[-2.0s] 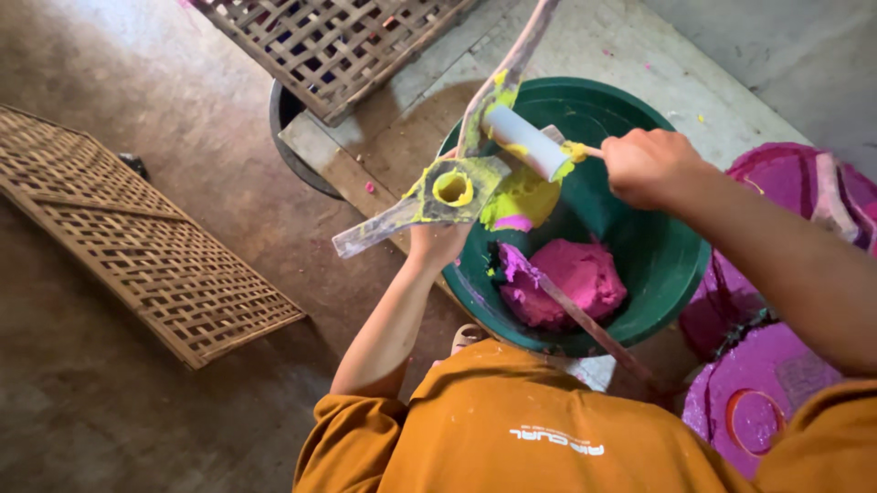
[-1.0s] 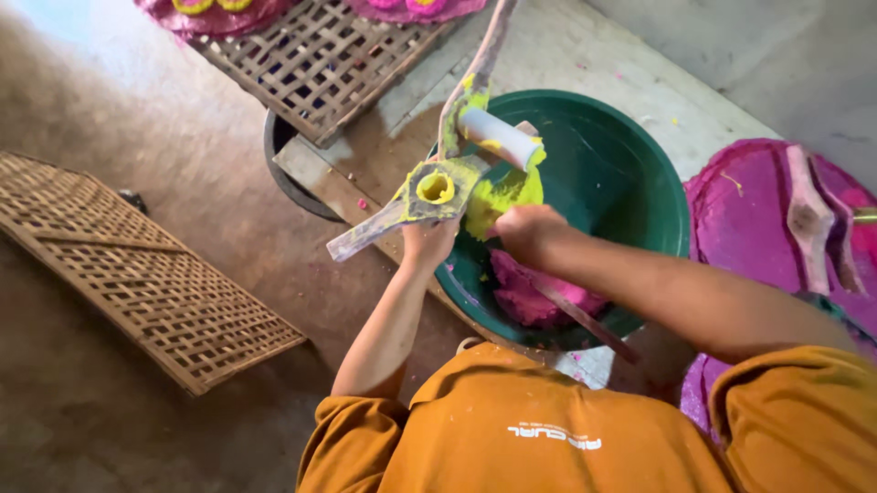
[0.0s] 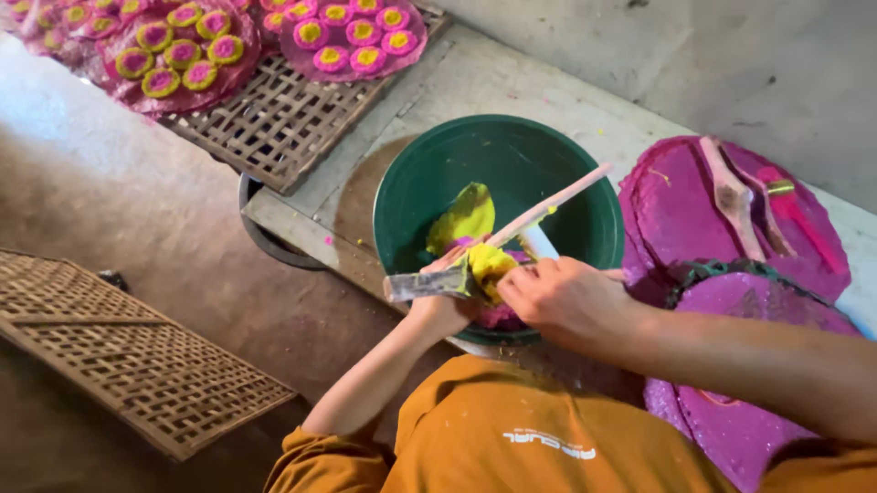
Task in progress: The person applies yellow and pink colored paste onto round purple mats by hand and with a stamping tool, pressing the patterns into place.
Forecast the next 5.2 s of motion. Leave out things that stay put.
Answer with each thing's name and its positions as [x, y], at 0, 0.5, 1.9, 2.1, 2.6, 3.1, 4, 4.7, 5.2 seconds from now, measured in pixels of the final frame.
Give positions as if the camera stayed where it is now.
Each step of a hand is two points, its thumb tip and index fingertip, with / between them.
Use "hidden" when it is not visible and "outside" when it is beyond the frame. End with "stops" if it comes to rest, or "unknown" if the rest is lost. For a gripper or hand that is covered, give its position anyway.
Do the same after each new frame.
wooden dough press with plunger: [469, 271] [436, 225] [463, 234] [474, 241] [471, 228] [446, 215] [383, 145] [567, 324] [709, 432]
wooden spatula with yellow paste: [510, 279] [492, 225] [526, 230] [599, 249] [605, 248] [485, 182] [511, 223] [447, 267] [447, 267]
lump of yellow dough: [486, 266] [443, 209] [475, 220] [489, 231] [483, 217] [461, 202] [474, 211] [459, 215] [459, 215]
left hand: [497, 277]/[493, 227] [463, 237]/[446, 198] [492, 252]/[483, 202] [503, 257]/[498, 207] [500, 240]/[496, 188] [462, 199]/[447, 162] [415, 164]/[405, 144] [564, 371]/[574, 316] [692, 488]/[710, 444]
right hand: [533, 292]/[529, 280] [537, 239]/[537, 226] [578, 242]/[572, 230] [519, 260]/[522, 250] [526, 256]/[530, 246] [521, 227]/[504, 182] [528, 258]/[515, 237] [681, 365]/[716, 313] outside/[826, 442]

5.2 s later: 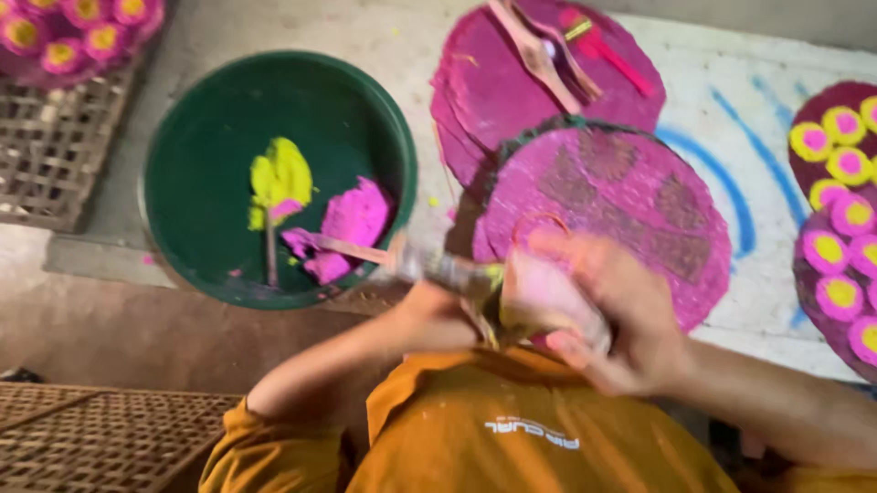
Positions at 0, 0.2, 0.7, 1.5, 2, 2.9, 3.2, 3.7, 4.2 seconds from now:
wooden dough press with plunger: [514, 294] [578, 268] [714, 229] [634, 239] [588, 221] [577, 219] [615, 240] [744, 263] [633, 283]
orange ring: [541, 236] [542, 239] [543, 247] [543, 247] [543, 247] [543, 247] [543, 247] [540, 248] [533, 184]
left hand: [528, 349]/[539, 299] [545, 295]/[560, 244] [537, 271]/[533, 252] [522, 161]/[562, 127] [462, 144]/[493, 138] [460, 123]/[496, 129] [507, 153]/[548, 151] [550, 282]/[534, 205] [584, 294]/[594, 231]
right hand: [560, 346]/[577, 264] [694, 371]/[613, 266] [808, 336]/[685, 262] [750, 258]/[686, 271] [670, 231]/[644, 270] [642, 240]/[625, 285] [689, 254]/[668, 297] [832, 332]/[712, 300] [737, 338]/[663, 316]

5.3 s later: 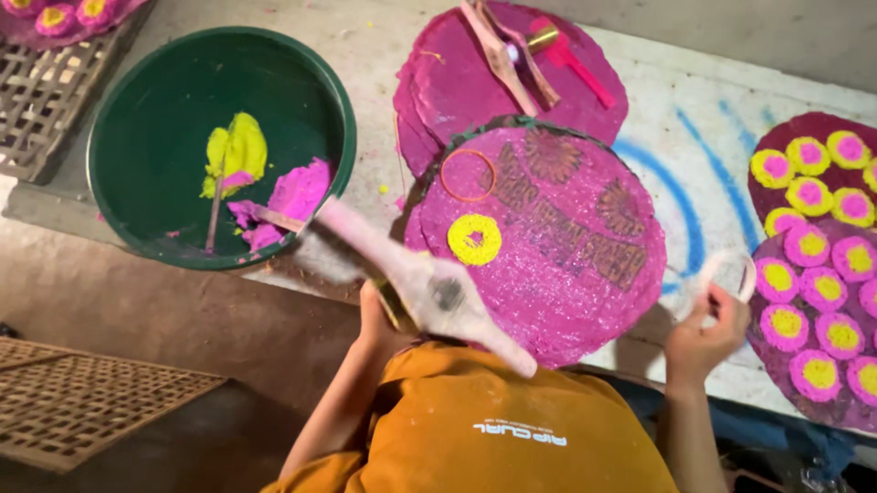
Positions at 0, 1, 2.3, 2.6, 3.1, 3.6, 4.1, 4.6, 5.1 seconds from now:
wooden dough press with plunger: [432, 292] [634, 262] [636, 253] [531, 226] [497, 198] [480, 197] [466, 187] [588, 200] [645, 206]
orange ring: [467, 175] [467, 181] [414, 93] stops
white ring: [726, 278] [421, 187] [421, 187] [421, 187] [421, 187] [421, 187] [421, 187] [435, 197] [473, 166]
round purple mat with printed pattern: [537, 244] [537, 244] [527, 255] [529, 240] [524, 214] stops
left hand: [434, 297]/[423, 266] [453, 194]/[464, 185] [436, 182]/[430, 153] [416, 225]/[400, 190] [390, 111]/[412, 117] [392, 126]/[406, 130] [381, 106]/[398, 118] [462, 237]/[459, 168] [486, 211]/[483, 138]
right hand: [692, 290]/[693, 281] [573, 338]/[620, 282] [586, 331]/[620, 279] [580, 278]/[537, 261] [561, 213]/[551, 273] [517, 211]/[530, 268] [507, 212]/[519, 261] [646, 228]/[597, 265] [708, 254]/[624, 259]

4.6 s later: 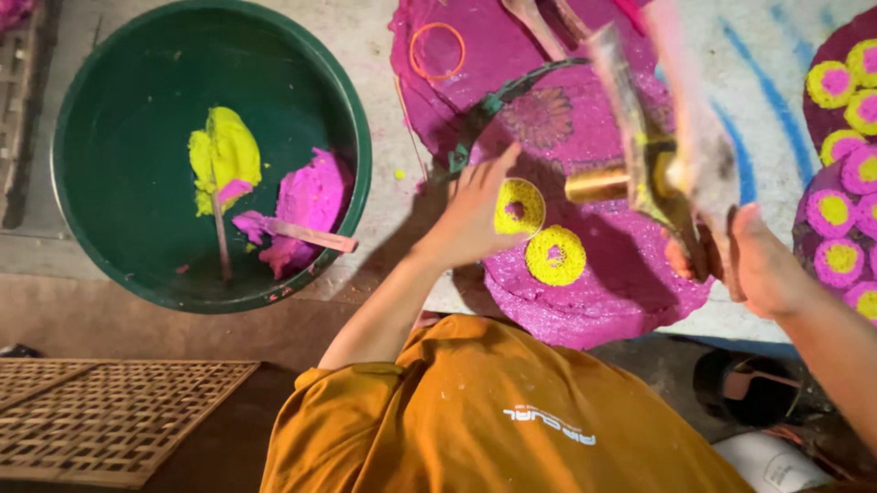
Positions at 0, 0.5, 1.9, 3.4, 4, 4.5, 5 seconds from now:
wooden dough press with plunger: [669, 173] [745, 178] [559, 111] [643, 357] [464, 471] [188, 265] [115, 219]
wooden spatula with yellow paste: [221, 237] [221, 237] [221, 237] [221, 237] [221, 237] [248, 208] [269, 185]
white ring: [515, 208] [540, 149] [603, 99] stops
lump of yellow dough: [223, 157] [223, 157] [223, 157] [223, 157] [223, 157] [223, 157] [259, 151]
left hand: [525, 230]/[513, 148] [541, 190]/[532, 100] [470, 31]/[476, 54] [646, 392]/[695, 350] [415, 448]/[436, 399] [194, 331]/[224, 290] [138, 198]/[77, 177]
right hand: [753, 211]/[675, 242] [835, 241]/[710, 236] [601, 124]/[606, 148] [711, 425]/[738, 362] outside/[545, 462] [195, 132]/[125, 144] [279, 187]/[297, 180]

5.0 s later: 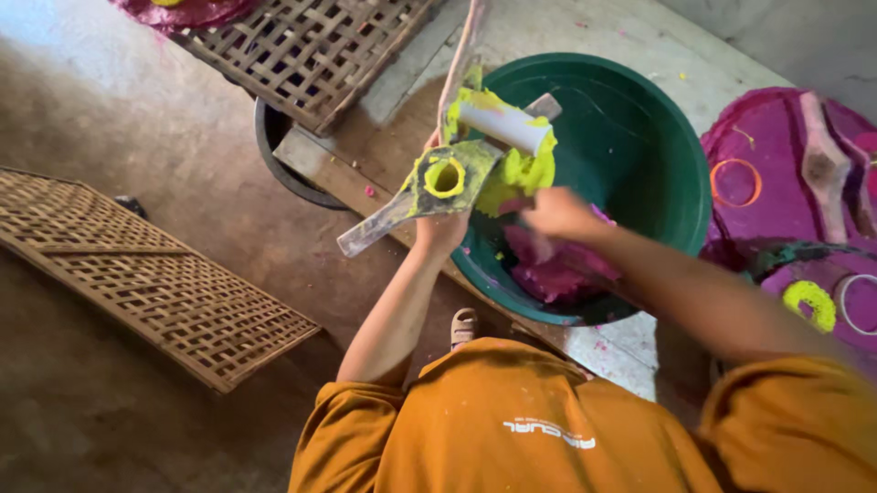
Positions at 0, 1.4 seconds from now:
wooden dough press with plunger: [447, 174] [492, 200]
wooden spatula with yellow paste: [513, 205] [618, 203]
left hand: [479, 170]/[450, 130] [547, 204]/[533, 132]
right hand: [521, 212]/[530, 214] [672, 213]/[650, 214]

